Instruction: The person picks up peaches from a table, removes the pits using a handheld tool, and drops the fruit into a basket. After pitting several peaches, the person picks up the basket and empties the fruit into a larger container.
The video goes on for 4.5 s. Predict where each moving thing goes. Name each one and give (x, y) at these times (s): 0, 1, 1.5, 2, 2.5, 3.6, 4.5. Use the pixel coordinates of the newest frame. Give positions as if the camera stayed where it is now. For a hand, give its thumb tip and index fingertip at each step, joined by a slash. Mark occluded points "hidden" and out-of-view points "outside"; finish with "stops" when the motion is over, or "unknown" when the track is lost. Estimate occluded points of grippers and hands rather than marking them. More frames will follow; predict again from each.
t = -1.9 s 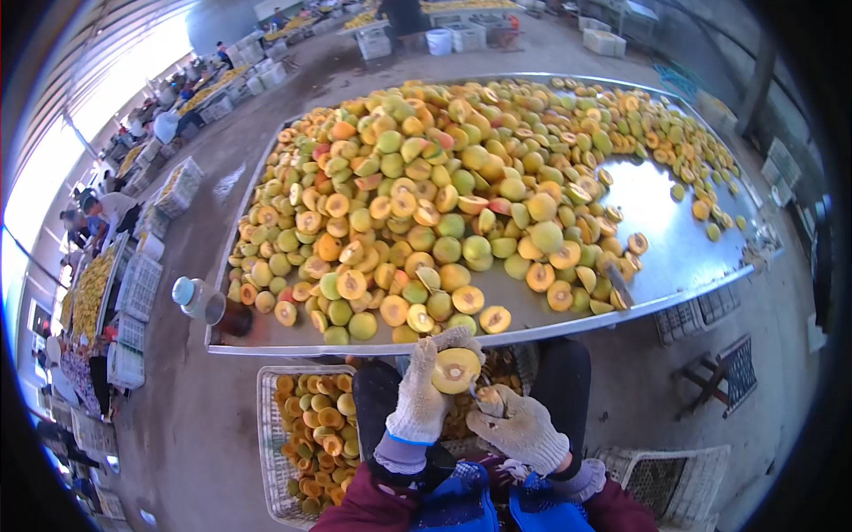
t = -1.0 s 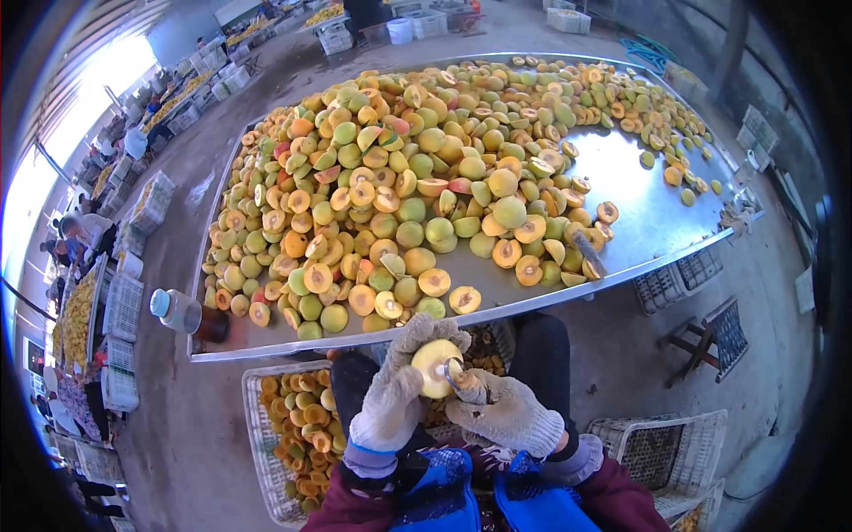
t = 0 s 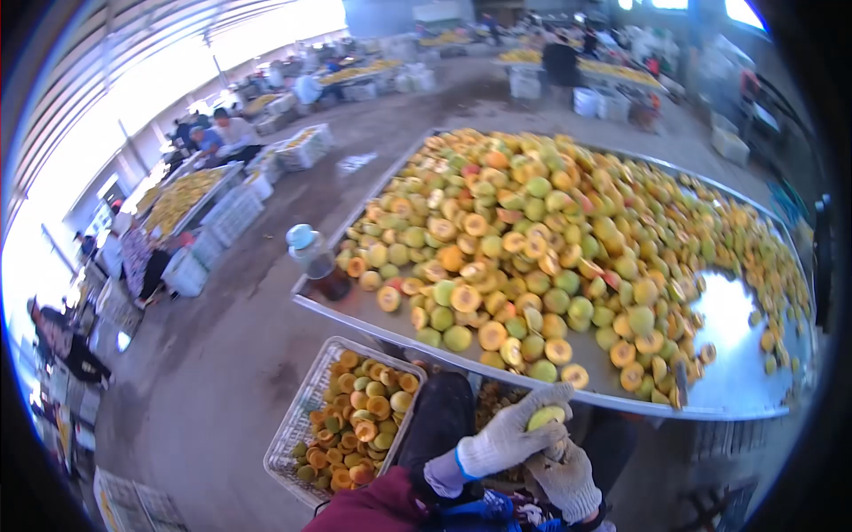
yellow peach half: (546, 419) (485, 411) (462, 439) (480, 445) (471, 408) hidden hidden
metal pitting tool: (555, 446) hidden hidden hidden (495, 444) (532, 466) (548, 447)
left hand: (558, 423)/(566, 395) (494, 425)/(492, 400) (468, 448)/(478, 414) (486, 456)/(507, 427) (454, 384)/(485, 383) (559, 427)/(564, 409) (462, 373)/(460, 362)
right hand: (529, 460)/(535, 453) (499, 443)/(499, 415) (493, 454)/(492, 429) (495, 460)/(500, 443) (482, 459)/(497, 451) (508, 485)/(504, 493) (532, 472)/(528, 475)

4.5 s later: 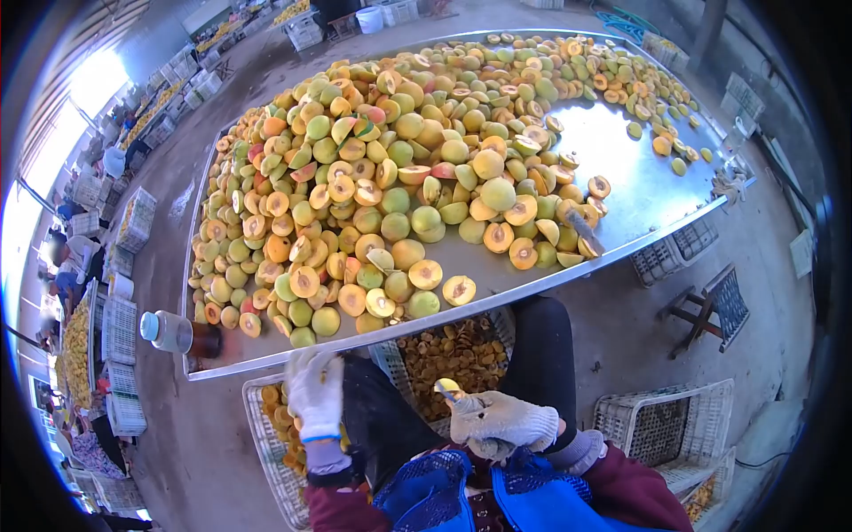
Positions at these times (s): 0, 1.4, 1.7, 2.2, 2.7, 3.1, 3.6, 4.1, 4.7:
yellow peach half: (459, 290) (455, 354) (467, 351) (474, 359) (471, 375) (491, 379) hidden hidden hidden
orange peach half: (425, 274) (425, 274) (425, 274) (425, 274) (425, 274) (425, 274) (425, 274) (453, 272) (439, 340)
metal pitting tool: (459, 398) (467, 371) (473, 374) (477, 380) (491, 395) (488, 401) (447, 404) (476, 376) (468, 370)
left hand: (337, 363)/(328, 354) (431, 343)/(451, 317) (443, 325)/(465, 314) (465, 338)/(477, 332) (493, 356)/(497, 335) (475, 368)/(508, 363) (338, 363)/(332, 355) (460, 278)/(447, 258) (420, 321)/(441, 303)
right hand: (457, 434)/(461, 435) (458, 399)/(472, 380) (458, 403)/(463, 401) (463, 404)/(475, 390) (480, 429)/(479, 438) (491, 443)/(480, 448) (453, 436)/(457, 438) (471, 406)/(473, 408) (457, 398)/(468, 374)

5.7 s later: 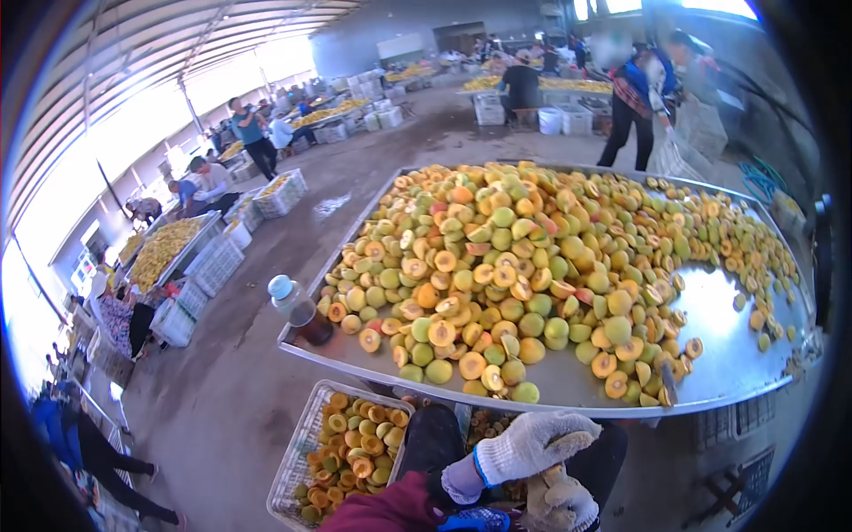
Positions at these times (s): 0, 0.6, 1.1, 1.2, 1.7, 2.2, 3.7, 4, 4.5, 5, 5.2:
green peach half: (524, 394) (524, 394) (540, 389) (540, 388) (550, 412) (558, 423) hidden (548, 430) stops
metal pitting tool: (551, 476) (535, 469) (553, 449) (554, 445) (560, 436) (558, 443) (554, 456) (553, 453) (562, 456) stops
left hand: (582, 442)/(592, 429) (423, 410)/(418, 398) (550, 393)/(548, 374) (544, 399)/(547, 373) (543, 375)/(574, 391) (559, 413)/(571, 400) (564, 424)/(569, 412) (561, 418)/(563, 418) (568, 428)/(573, 421) (567, 423)/(568, 412) (570, 423)/(573, 407)
right hand: (555, 495)/(561, 491) (520, 490)/(521, 497) (535, 471)/(540, 475) (537, 464)/(540, 469) (547, 447)/(554, 445) (542, 455)/(549, 449) (535, 476)/(526, 486) (531, 477)/(528, 494) (540, 481)/(535, 490) (534, 475)/(525, 484) (539, 472)/(532, 481)

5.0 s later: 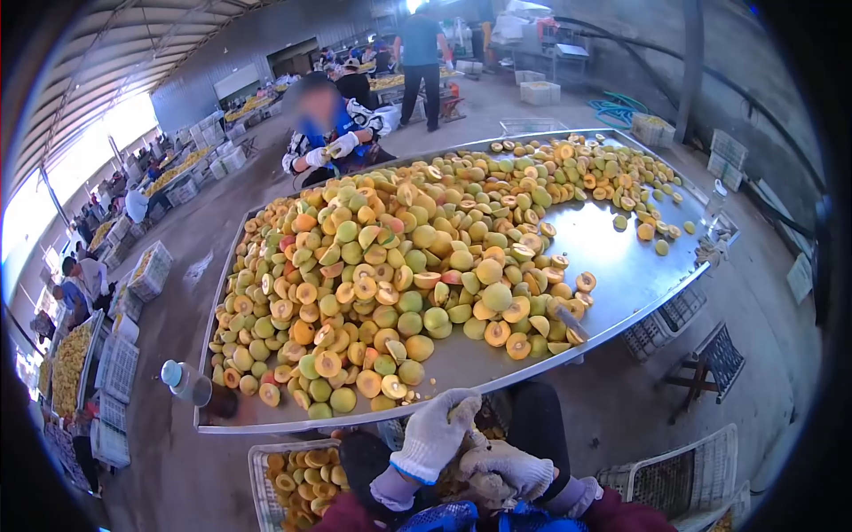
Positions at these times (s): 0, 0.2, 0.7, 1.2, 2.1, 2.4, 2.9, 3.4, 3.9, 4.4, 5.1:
green peach half: (459, 414) (462, 416) (461, 415) (460, 415) (450, 411) (447, 410) (439, 411) (425, 403) (420, 401) (430, 406) (400, 417)
metal pitting tool: (477, 439) (477, 438) (475, 434) (474, 441) (480, 432) (470, 427) (456, 427) (426, 426) (414, 423) (428, 425) (419, 434)
left hand: (473, 408)/(470, 397) (475, 406)/(471, 391) (479, 402)/(475, 386) (473, 408)/(478, 397) (470, 411)/(468, 385) (384, 335)/(376, 310) (403, 380)/(424, 356) (443, 406)/(433, 376) (437, 389)/(436, 376) (413, 389)/(430, 381) (390, 416)/(404, 393)
right hand: (466, 467)/(463, 476) (468, 463)/(468, 472) (464, 454)/(463, 462) (466, 468)/(467, 478) (459, 465)/(459, 475) (455, 454)/(457, 461) (446, 457)/(452, 456) (431, 454)/(435, 457) (424, 454)/(426, 461) (431, 446)/(434, 442) (421, 457)/(430, 436)

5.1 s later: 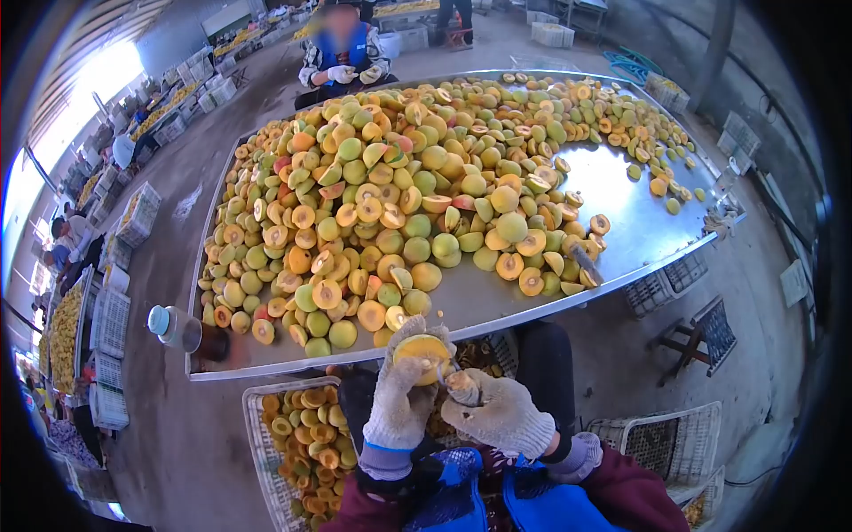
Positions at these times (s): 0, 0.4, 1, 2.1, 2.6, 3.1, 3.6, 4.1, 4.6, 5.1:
green peach half: (421, 359) (428, 371) (438, 369) (452, 373) (422, 345) (414, 332) (413, 333) (449, 364) (478, 381) (515, 370)
metal pitting tool: (459, 386) (449, 387) (455, 392) (466, 392) (483, 343) (502, 291) stops
metal pitting tool: (586, 265) (586, 265) (586, 265) (586, 265) (586, 265) (577, 248) (530, 292) (475, 380) (493, 409) (511, 401)
left hand: (412, 360)/(423, 330) (395, 369)/(414, 333) (401, 370)/(426, 326) (459, 370)/(446, 333) (419, 322)/(421, 317) (406, 312)/(411, 315) (399, 310)/(414, 311) (417, 345)/(441, 326) (465, 368)/(467, 345) (520, 372)/(512, 339)
right hand: (444, 407)/(451, 381) (436, 410)/(447, 383) (445, 412)/(454, 387) (448, 420)/(445, 417) (483, 360)/(498, 346) (571, 249)/(579, 246) (533, 305)/(532, 299) (467, 396)/(477, 366) (478, 429)/(481, 429) (499, 432)/(501, 442)

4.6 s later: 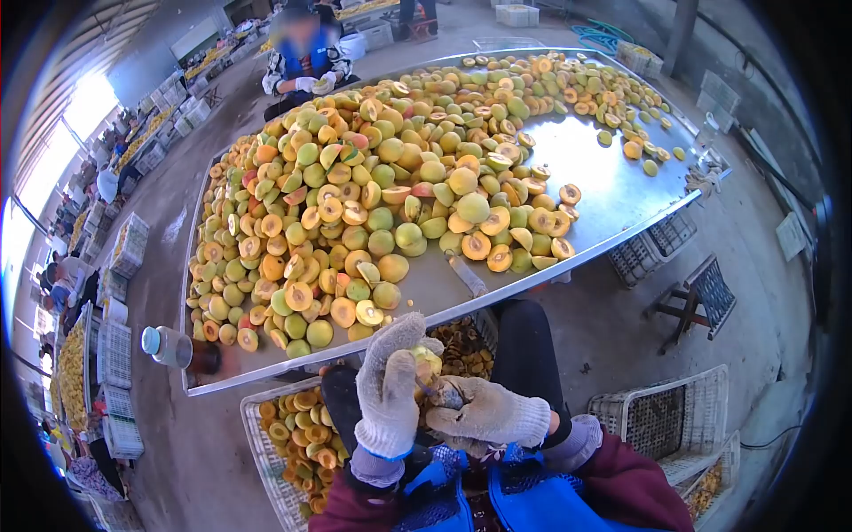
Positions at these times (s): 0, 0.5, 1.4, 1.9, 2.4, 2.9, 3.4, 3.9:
green peach half: (423, 366) (455, 351) (476, 375) (436, 378) (436, 381) (424, 361) hidden hidden
metal pitting tool: (446, 394) (469, 385) (470, 403) (452, 407) (440, 406) (445, 406) (442, 394) (456, 383)
left hand: (403, 353)/(412, 329) (459, 353)/(449, 319) (468, 367)/(473, 346) (444, 382)/(451, 349) (413, 372)/(432, 348) (387, 336)/(436, 329) (315, 402)/(302, 389) (426, 345)/(424, 332)
right hand: (428, 415)/(435, 415) (448, 417)/(456, 428) (472, 426)/(464, 448) (446, 436)/(448, 449) (435, 433)/(442, 450) (441, 437)/(446, 448) (437, 411)/(447, 414) (449, 399)/(464, 390)

